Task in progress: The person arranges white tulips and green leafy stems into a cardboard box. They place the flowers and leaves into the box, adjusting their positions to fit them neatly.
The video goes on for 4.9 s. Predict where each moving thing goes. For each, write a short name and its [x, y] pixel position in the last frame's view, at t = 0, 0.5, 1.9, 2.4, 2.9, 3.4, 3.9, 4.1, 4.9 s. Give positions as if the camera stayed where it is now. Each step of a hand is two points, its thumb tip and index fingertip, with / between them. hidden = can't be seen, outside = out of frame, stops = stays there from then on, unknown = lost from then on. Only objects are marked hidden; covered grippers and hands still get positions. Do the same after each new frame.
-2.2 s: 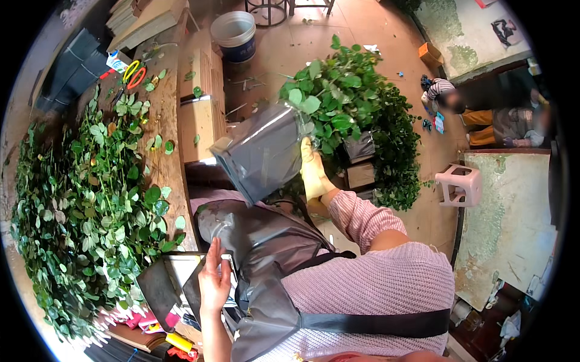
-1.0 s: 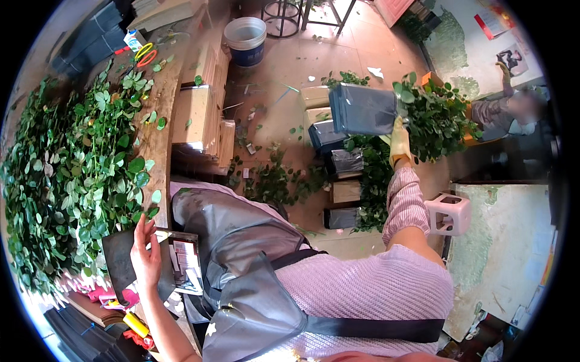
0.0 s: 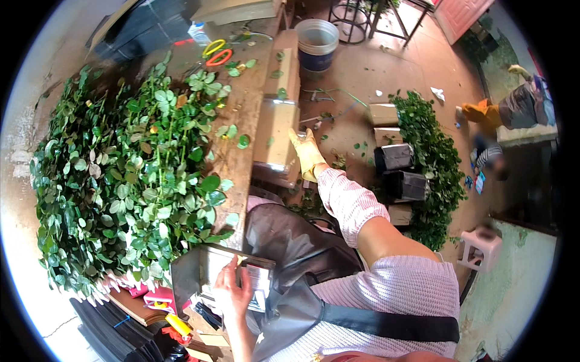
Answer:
large corrugated cardboard sheet: [275, 134] [304, 147] outside [203, 323] [206, 310] [204, 275] [196, 283] [189, 283] [208, 296]
small cardboard rectangle: hidden [216, 342] [216, 342] [216, 342] [216, 342] [216, 342] [230, 341] [212, 352] [232, 280]
left hand: [241, 271]/[235, 258] [272, 209]/[274, 207] [207, 318]/[224, 316] [240, 271]/[219, 260] [247, 267]/[214, 257] [242, 250]/[213, 250] [251, 259]/[216, 256] [247, 258]/[211, 252] [227, 312]/[208, 310]
right hand: [286, 135]/[306, 129] [359, 145]/[354, 146] [141, 318]/[139, 320] [179, 284]/[174, 287] [199, 271]/[185, 267] [235, 337]/[221, 336] [237, 335]/[232, 341] [215, 343]/[211, 347] [222, 277]/[234, 261]

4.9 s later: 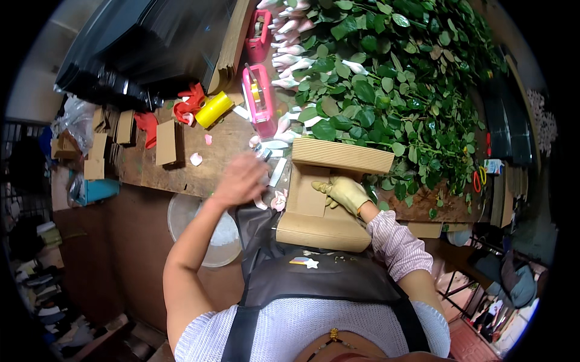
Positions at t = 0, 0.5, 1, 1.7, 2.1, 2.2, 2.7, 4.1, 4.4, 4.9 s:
large corrugated cardboard sheet: [328, 197] [327, 198] [319, 195] [330, 201] [328, 200] [327, 200] [326, 201] [334, 185] stops
small cardboard rectangle: [311, 195] [309, 195] [313, 202] [344, 195] [345, 185] [344, 186] [341, 185] hidden hidden hidden
small cardboard rectangle: [166, 142] [185, 142] [300, 179] [315, 194] [315, 193] [315, 193] [312, 194] [316, 183] [316, 183] hidden
leafy flower stem: hidden hidden hidden hidden hidden hidden hidden hidden [396, 137] [368, 209]
left hand: [257, 183]/[259, 160] [198, 163]/[172, 141] [299, 197]/[304, 192] [293, 200]/[293, 196] [294, 174]/[291, 166] [297, 165]/[293, 157] [291, 181]/[287, 178] [299, 216]/[310, 196] [304, 212]/[310, 201] [303, 215]/[305, 175]
right hand: [314, 184]/[326, 192] [312, 185]/[324, 195] [312, 185]/[328, 194] [323, 199]/[334, 202] [323, 196]/[333, 201] [323, 196]/[333, 202] [320, 195]/[329, 203] [406, 220]/[404, 213] [396, 138]/[398, 126] [397, 214]/[391, 207]

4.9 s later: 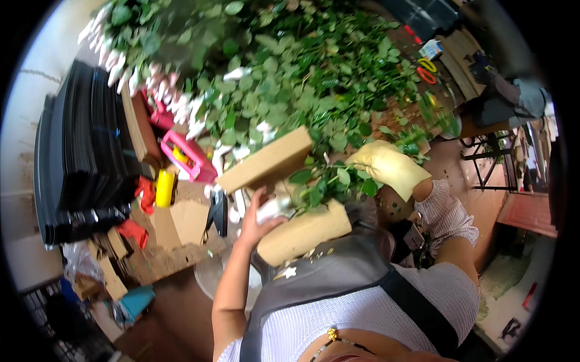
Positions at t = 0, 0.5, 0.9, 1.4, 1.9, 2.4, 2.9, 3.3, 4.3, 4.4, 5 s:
leafy flower stem: [335, 179] [324, 185] hidden hidden hidden hidden hidden hidden hidden hidden hidden
leafy flower stem: hidden hidden hidden [320, 101] [320, 172] [325, 176] [325, 176] hidden hidden hidden hidden
leafy flower stem: hidden hidden hidden hidden hidden hidden hidden hidden [258, 81] [261, 85] [328, 157]
white mesh bud sleeve: hidden hidden hidden hidden hidden hidden hidden hidden [180, 117] [163, 137] [277, 178]
left hand: [287, 221]/[266, 188] [283, 219]/[276, 199] [281, 222]/[276, 198] [276, 208]/[276, 200] [274, 203]/[257, 180] [278, 207]/[274, 191] [274, 198]/[270, 192] [277, 198]/[270, 193] [276, 197]/[266, 184] [276, 197]/[266, 185] [280, 194]/[269, 188]
right hand: [363, 166]/[353, 164] [351, 176]/[337, 152] [345, 178]/[334, 163] [324, 108]/[320, 102] [339, 175]/[333, 174] [324, 125]/[321, 121] [319, 110]/[310, 108] [353, 103]/[335, 91] [258, 86]/[252, 80] [266, 91]/[255, 83] [341, 150]/[333, 140]

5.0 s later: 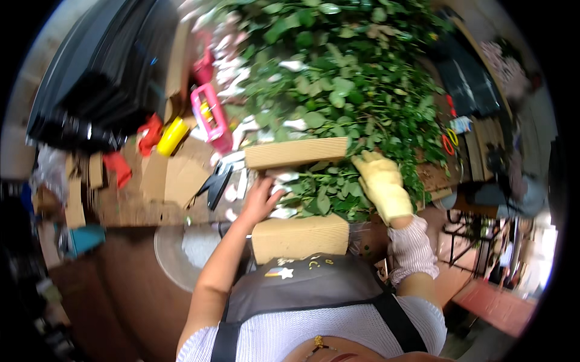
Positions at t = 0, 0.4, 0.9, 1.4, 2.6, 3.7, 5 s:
leafy flower stem: [340, 176] [321, 170] [325, 170] [323, 171] [317, 175] [318, 177] hidden
white mesh bud sleeve: [285, 176] [286, 172] [257, 175] hidden hidden hidden hidden
left hand: [282, 193]/[273, 183] [288, 191]/[279, 177] [248, 177]/[253, 181] [269, 178]/[270, 184] [278, 209]/[267, 210] [273, 218]/[270, 221] [291, 216]/[292, 207]
right hand: [357, 175]/[355, 163] [306, 181]/[310, 175] [307, 180]/[307, 174] [304, 183]/[311, 181] [301, 203]/[306, 183] [334, 227]/[312, 213] [304, 214]/[309, 209]

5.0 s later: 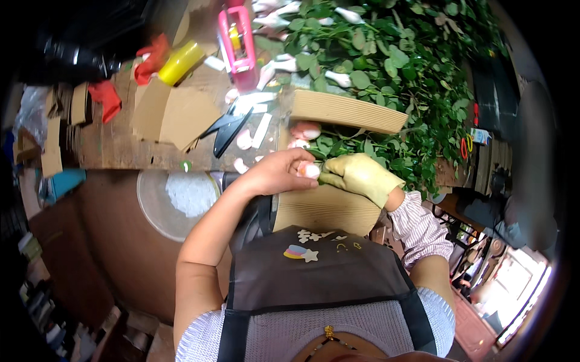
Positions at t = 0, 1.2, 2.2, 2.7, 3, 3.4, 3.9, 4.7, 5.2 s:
leafy flower stem: hidden [417, 58] [383, 190] [357, 178] [356, 181] [352, 178] hidden hidden hidden
white mesh bud sleeve: hidden hidden [311, 179] [295, 170] [241, 164] hidden hidden hidden hidden
left hand: [313, 181]/[313, 169] [207, 198]/[196, 189] [296, 173]/[300, 170] [284, 167]/[282, 161] [221, 164]/[214, 161] [261, 176]/[252, 160] [296, 180]/[288, 135] [298, 167]/[292, 138] [297, 167]/[291, 141]
right hand: [324, 180]/[330, 175] [415, 55]/[417, 51] [403, 194]/[399, 183] [321, 177]/[314, 169] [330, 182]/[316, 172] [314, 174]/[318, 173] [350, 196]/[314, 158] [310, 160]/[313, 151] [312, 159]/[313, 149]

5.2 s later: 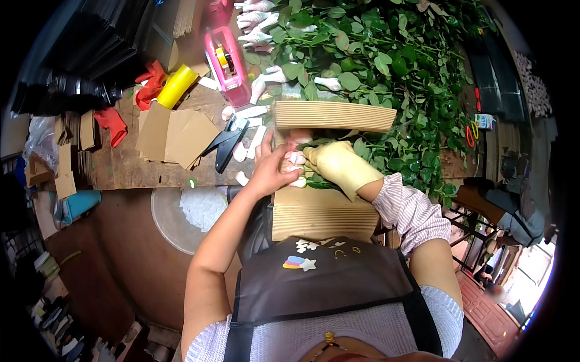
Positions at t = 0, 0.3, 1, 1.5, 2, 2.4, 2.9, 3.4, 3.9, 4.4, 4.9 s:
long corrugated cardboard sheet: hidden hidden hidden hidden [195, 9] [195, 9] [151, 7] [355, 87] [319, 93] [326, 219] [320, 124]
left hand: [299, 174]/[292, 149] [302, 163]/[294, 151] [300, 153]/[289, 135] [297, 153]/[284, 145] [302, 154]/[290, 141] [202, 62]/[191, 63] [128, 42]/[134, 41] [276, 163]/[266, 161] [283, 183]/[261, 186] [307, 173]/[314, 150] [317, 174]/[321, 143]
right hand: [313, 165]/[314, 155] [320, 164]/[320, 152] [316, 151]/[315, 148] [320, 154]/[304, 139] [316, 152]/[307, 140] [319, 214]/[309, 190] [336, 190]/[329, 158] [364, 151]/[360, 158] [320, 189]/[313, 180] [332, 193]/[323, 180] [307, 130]/[311, 120]

